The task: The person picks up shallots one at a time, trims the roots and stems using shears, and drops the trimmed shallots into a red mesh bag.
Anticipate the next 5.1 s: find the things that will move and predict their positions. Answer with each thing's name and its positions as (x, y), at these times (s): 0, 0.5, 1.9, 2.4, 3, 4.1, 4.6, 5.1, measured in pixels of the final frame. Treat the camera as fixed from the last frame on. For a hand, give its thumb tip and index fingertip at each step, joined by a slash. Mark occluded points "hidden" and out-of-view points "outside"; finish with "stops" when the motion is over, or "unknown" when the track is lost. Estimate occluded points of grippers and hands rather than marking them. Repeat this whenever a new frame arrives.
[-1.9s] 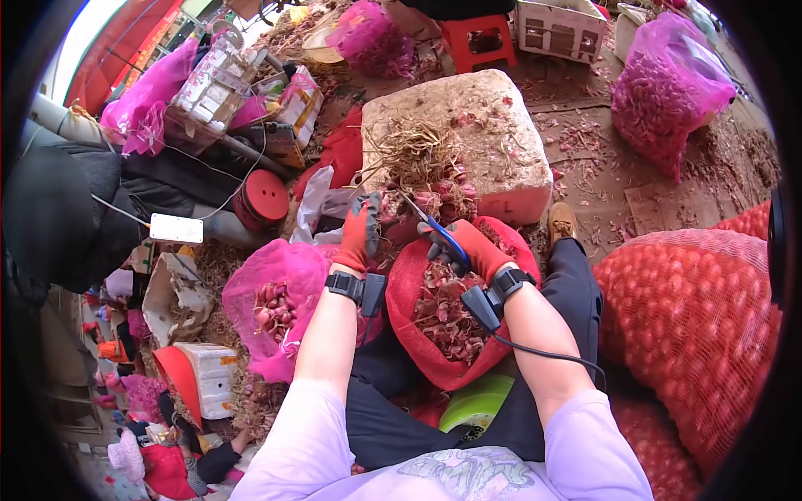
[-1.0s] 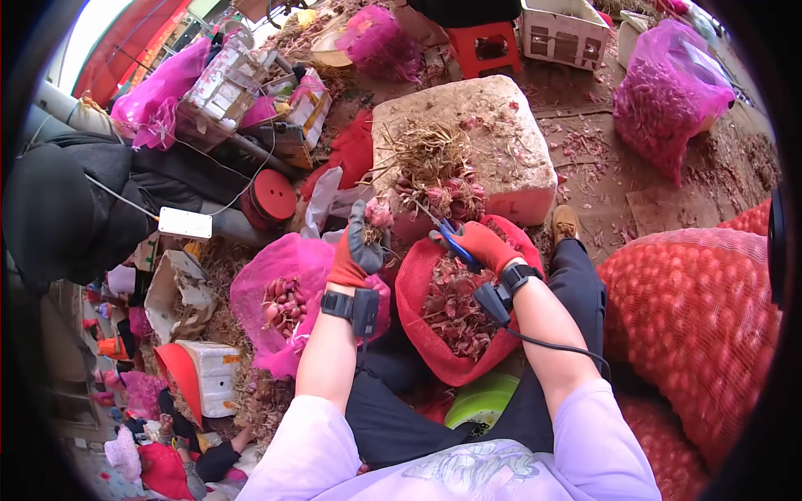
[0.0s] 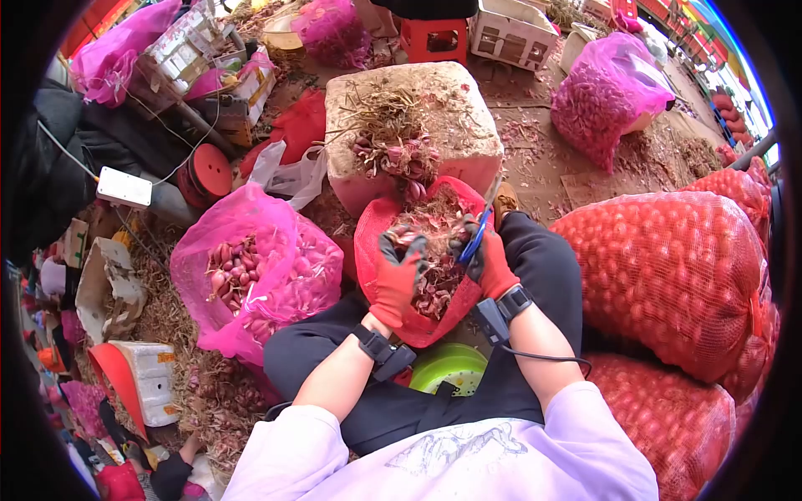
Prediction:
blue-handled shears: (480, 228) (536, 207) (456, 233) (466, 213) (445, 239) (445, 253) (447, 253) (452, 249)
small shallot cluster: (403, 240) (380, 246) (428, 248) (407, 243) (385, 250) (396, 241) (390, 237) (387, 239)
left hand: (420, 250)/(407, 230) (370, 231)/(368, 226) (431, 257)/(430, 234) (412, 241)/(418, 232) (364, 223)/(389, 227) (396, 231)/(401, 224) (395, 236)/(395, 220) (368, 223)/(388, 230)
right hand: (469, 227)/(459, 220) (512, 208)/(507, 205) (442, 243)/(437, 232) (457, 227)/(458, 222) (441, 265)/(454, 235) (443, 269)/(457, 263) (441, 270)/(462, 268) (449, 269)/(468, 247)

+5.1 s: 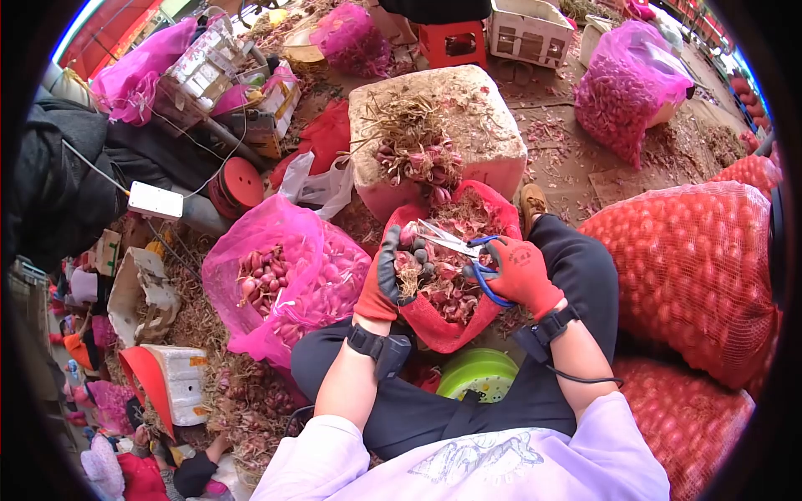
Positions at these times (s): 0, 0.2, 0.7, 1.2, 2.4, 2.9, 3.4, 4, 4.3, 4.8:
blue-handled shears: (474, 253) (475, 255) (476, 264) (475, 255) (472, 252) (489, 236) (476, 241) (395, 190) (394, 251) (456, 264)
small shallot cluster: (409, 244) (415, 247) (410, 239) (410, 237) (415, 249) (432, 258) (446, 262) (372, 264) (350, 275) (323, 273)
left hand: (390, 230)/(410, 236) (399, 232)/(420, 239) (400, 232)/(409, 221) (411, 238)/(411, 218) (402, 237)/(416, 230) (419, 240)/(438, 236) (452, 264)/(458, 246) (341, 236)/(365, 219) (324, 256)/(331, 260) (307, 253)/(310, 257)
right hand: (471, 273)/(490, 251) (478, 272)/(493, 256) (468, 284)/(490, 280) (482, 270)/(495, 264) (472, 266)/(485, 262) (478, 246)/(468, 244) (466, 258)/(457, 252) (384, 221)/(374, 219) (384, 267)/(377, 253) (450, 290)/(443, 278)

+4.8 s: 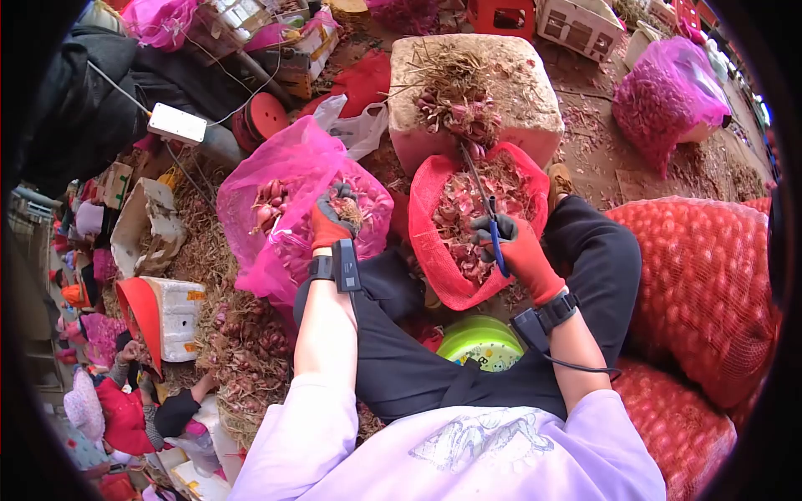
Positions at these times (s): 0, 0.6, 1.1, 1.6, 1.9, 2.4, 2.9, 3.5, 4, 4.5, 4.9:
blue-handled shears: (490, 215) (505, 195) (507, 192) (488, 199) (498, 195) (487, 190) (477, 188) (482, 187) (502, 183) (492, 187) (477, 210)
small shallot cluster: (346, 209) (457, 212) (482, 203) (475, 212) (475, 216) (470, 212) (470, 213) (468, 204) (455, 187) (451, 194) (431, 181)
left hand: (332, 186)/(335, 191) (442, 192)/(463, 187) (481, 219)/(472, 193) (478, 236)/(473, 205) (475, 236)/(471, 206) (471, 226)/(466, 201) (474, 228)/(476, 209) (473, 221)/(471, 198) (452, 191)/(455, 181) (435, 187)/(443, 185) (425, 182)/(426, 173)
right hand: (480, 240)/(474, 227) (491, 213)/(482, 206) (493, 201)/(490, 197) (484, 218)/(483, 211) (487, 216)/(484, 211) (481, 215)/(484, 194) (471, 213)/(486, 193) (478, 206)/(482, 197) (489, 196)/(494, 195) (480, 209)/(491, 199) (470, 243)/(491, 225)

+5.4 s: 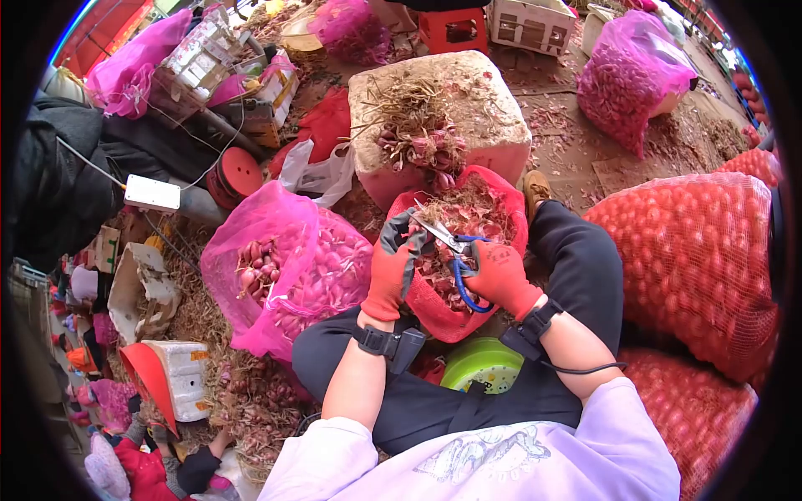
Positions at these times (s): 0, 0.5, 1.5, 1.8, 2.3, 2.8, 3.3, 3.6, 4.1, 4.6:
blue-handled shears: (456, 250) (455, 256) (470, 245) (479, 249) (484, 240) (488, 242) (478, 247) (489, 235) (477, 249) (493, 215)
small shallot cluster: (414, 229) (418, 233) (418, 232) (414, 235) (438, 245) (421, 229) (422, 230) (426, 233) (422, 231) (461, 241)
left hand: (415, 235)/(413, 215) (410, 230)/(415, 222) (403, 226)/(417, 224) (401, 226)/(405, 221) (435, 237)/(440, 231) (405, 227)/(415, 221) (416, 231)/(420, 227) (416, 229)/(422, 224) (420, 230)/(423, 222) (454, 253)/(454, 226)
right hand: (458, 268)/(475, 253) (451, 271)/(460, 271) (468, 259)/(469, 285) (477, 263)/(497, 257) (476, 256)/(490, 254) (495, 262)/(510, 241) (490, 268)/(501, 255) (483, 259)/(499, 250) (476, 269)/(498, 258) (478, 231)/(473, 236)

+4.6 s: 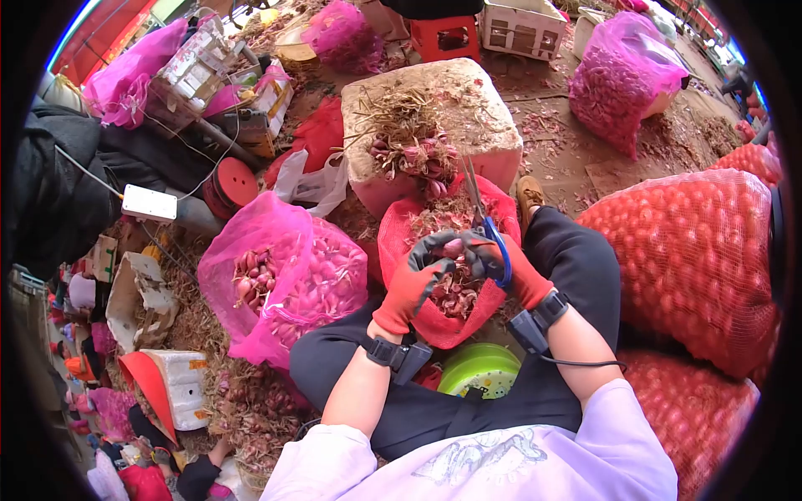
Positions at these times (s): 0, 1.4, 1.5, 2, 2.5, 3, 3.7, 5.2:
blue-handled shears: (484, 222) (477, 259) (478, 260) (479, 257) (471, 237) (450, 244) (466, 229) (494, 207)
small shallot cluster: (452, 248) (409, 235) (409, 235) (410, 236) (433, 250) (423, 240) (443, 246) (428, 241)
left hand: (445, 260)/(445, 234) (406, 236)/(409, 221) (405, 235)/(409, 221) (406, 236)/(411, 223) (415, 240)/(429, 238) (413, 245)/(418, 232) (438, 261)/(438, 231) (426, 247)/(428, 224)
right hand: (469, 238)/(464, 243) (480, 276)/(491, 269) (477, 280)/(488, 272) (483, 275)/(498, 266) (464, 267)/(469, 249) (447, 270)/(452, 261) (460, 252)/(457, 249) (475, 230)/(475, 221)

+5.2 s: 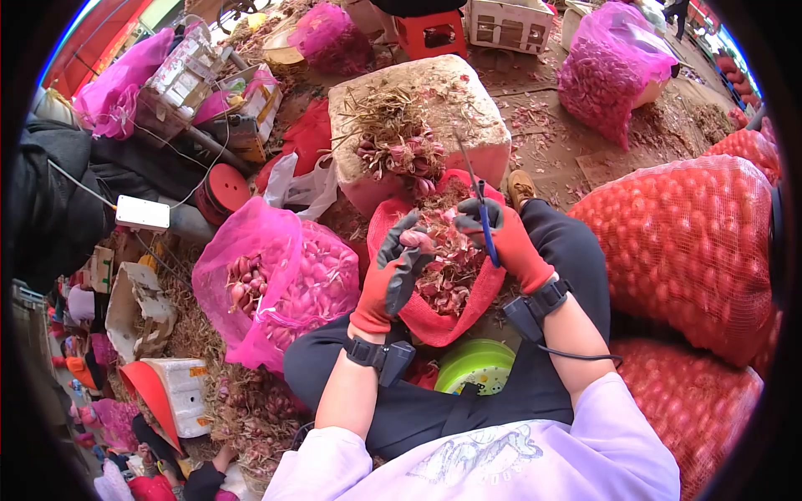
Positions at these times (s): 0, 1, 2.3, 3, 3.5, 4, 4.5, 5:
blue-handled shears: (480, 203) (441, 235) (461, 243) (461, 235) (458, 216) (459, 227) (429, 241) (445, 229)
small shallot cluster: (415, 239) (429, 254) (395, 239) (401, 235) (431, 243) (422, 238) (428, 259) (430, 249)
left hand: (412, 246)/(414, 223) (434, 256)/(440, 240) (399, 246)/(405, 229) (386, 233)/(403, 226) (419, 248)/(435, 244) (427, 253)/(423, 233) (442, 278)/(432, 249) (437, 264)/(432, 236)
right hand: (462, 227)/(461, 218) (444, 248)/(451, 236) (473, 257)/(485, 238) (454, 256)/(465, 250) (444, 236)/(439, 233) (442, 245)/(443, 240) stops

